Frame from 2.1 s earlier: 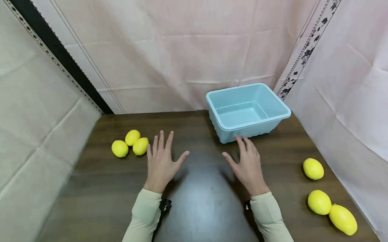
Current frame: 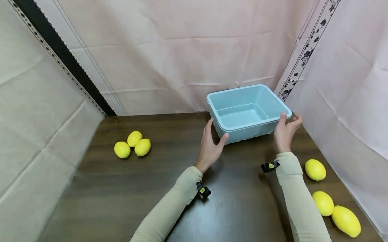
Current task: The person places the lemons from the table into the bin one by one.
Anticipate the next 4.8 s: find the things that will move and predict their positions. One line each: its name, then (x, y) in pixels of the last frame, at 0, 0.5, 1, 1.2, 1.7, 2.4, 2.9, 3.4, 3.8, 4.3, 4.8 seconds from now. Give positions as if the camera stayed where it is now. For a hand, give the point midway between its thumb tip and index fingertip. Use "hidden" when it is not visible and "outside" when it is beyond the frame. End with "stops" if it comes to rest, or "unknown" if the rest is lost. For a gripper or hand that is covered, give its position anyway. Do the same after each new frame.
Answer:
left hand: (219, 126) (218, 121) (217, 115) (218, 113) (217, 116) (217, 116) (217, 117) (216, 116) (214, 116) (210, 118) (209, 118)
right hand: (292, 113) (296, 110) (292, 112) (289, 112) (286, 110) (286, 110) (287, 111) (285, 111) (285, 112) (282, 114) (281, 112)

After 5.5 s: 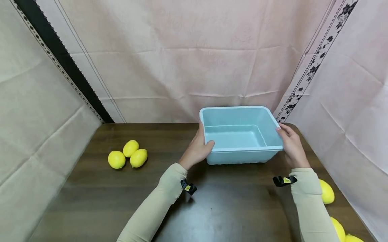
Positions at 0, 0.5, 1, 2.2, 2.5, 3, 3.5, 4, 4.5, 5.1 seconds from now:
light blue plastic bin: (240, 134) (235, 137) (229, 137) (215, 139) (211, 140) (207, 142) (205, 143) (203, 144) stops
left hand: (206, 128) (195, 125) (190, 123) (178, 124) (175, 126) (171, 127) (169, 129) (166, 130) (163, 132) (162, 133)
right hand: (277, 124) (271, 128) (267, 129) (248, 132) (245, 134) (242, 135) (240, 137) (238, 139) (236, 141) (235, 143)

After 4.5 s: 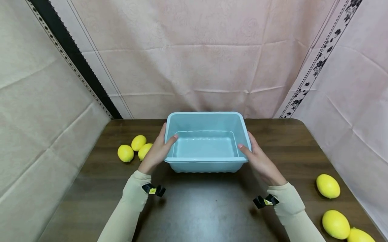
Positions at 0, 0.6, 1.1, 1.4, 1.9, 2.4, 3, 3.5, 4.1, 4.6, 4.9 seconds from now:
left hand: (170, 127) (169, 128) (168, 130) (168, 129) (168, 130) (167, 129) (168, 129) (170, 130) (162, 133) (151, 138) (149, 144)
right hand: (241, 136) (240, 138) (239, 139) (241, 136) (241, 130) (245, 121) (242, 123) stops

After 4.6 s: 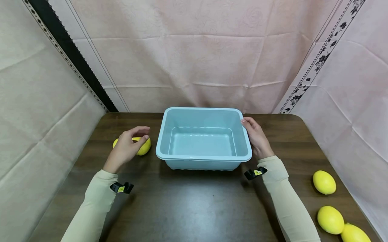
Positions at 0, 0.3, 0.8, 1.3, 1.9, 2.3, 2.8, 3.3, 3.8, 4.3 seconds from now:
yellow lemon: (142, 146) (142, 146) (144, 146) (144, 146) (146, 151) (148, 154) (148, 155) (150, 157) (149, 156) (148, 150)
left hand: (148, 133) (145, 140) (146, 148) (143, 149) (148, 153) (151, 155) (152, 156) (156, 159) (152, 156) (152, 150)

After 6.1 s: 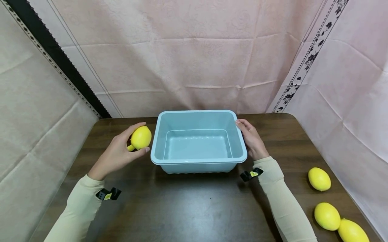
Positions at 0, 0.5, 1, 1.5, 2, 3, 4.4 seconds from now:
yellow lemon: (141, 138) (146, 133) (154, 134) (157, 136) (165, 134) (172, 136) (179, 150)
left hand: (145, 137) (152, 133) (158, 134) (162, 133) (168, 132) (177, 133) (177, 132)

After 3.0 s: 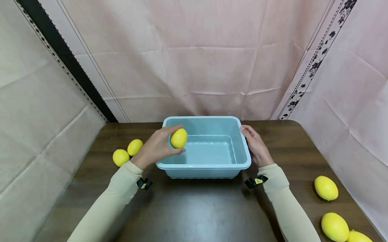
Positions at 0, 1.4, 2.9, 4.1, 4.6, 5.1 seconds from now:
yellow lemon: (179, 138) (186, 151) stops
left hand: (182, 138) (182, 136) (150, 131) (141, 147) stops

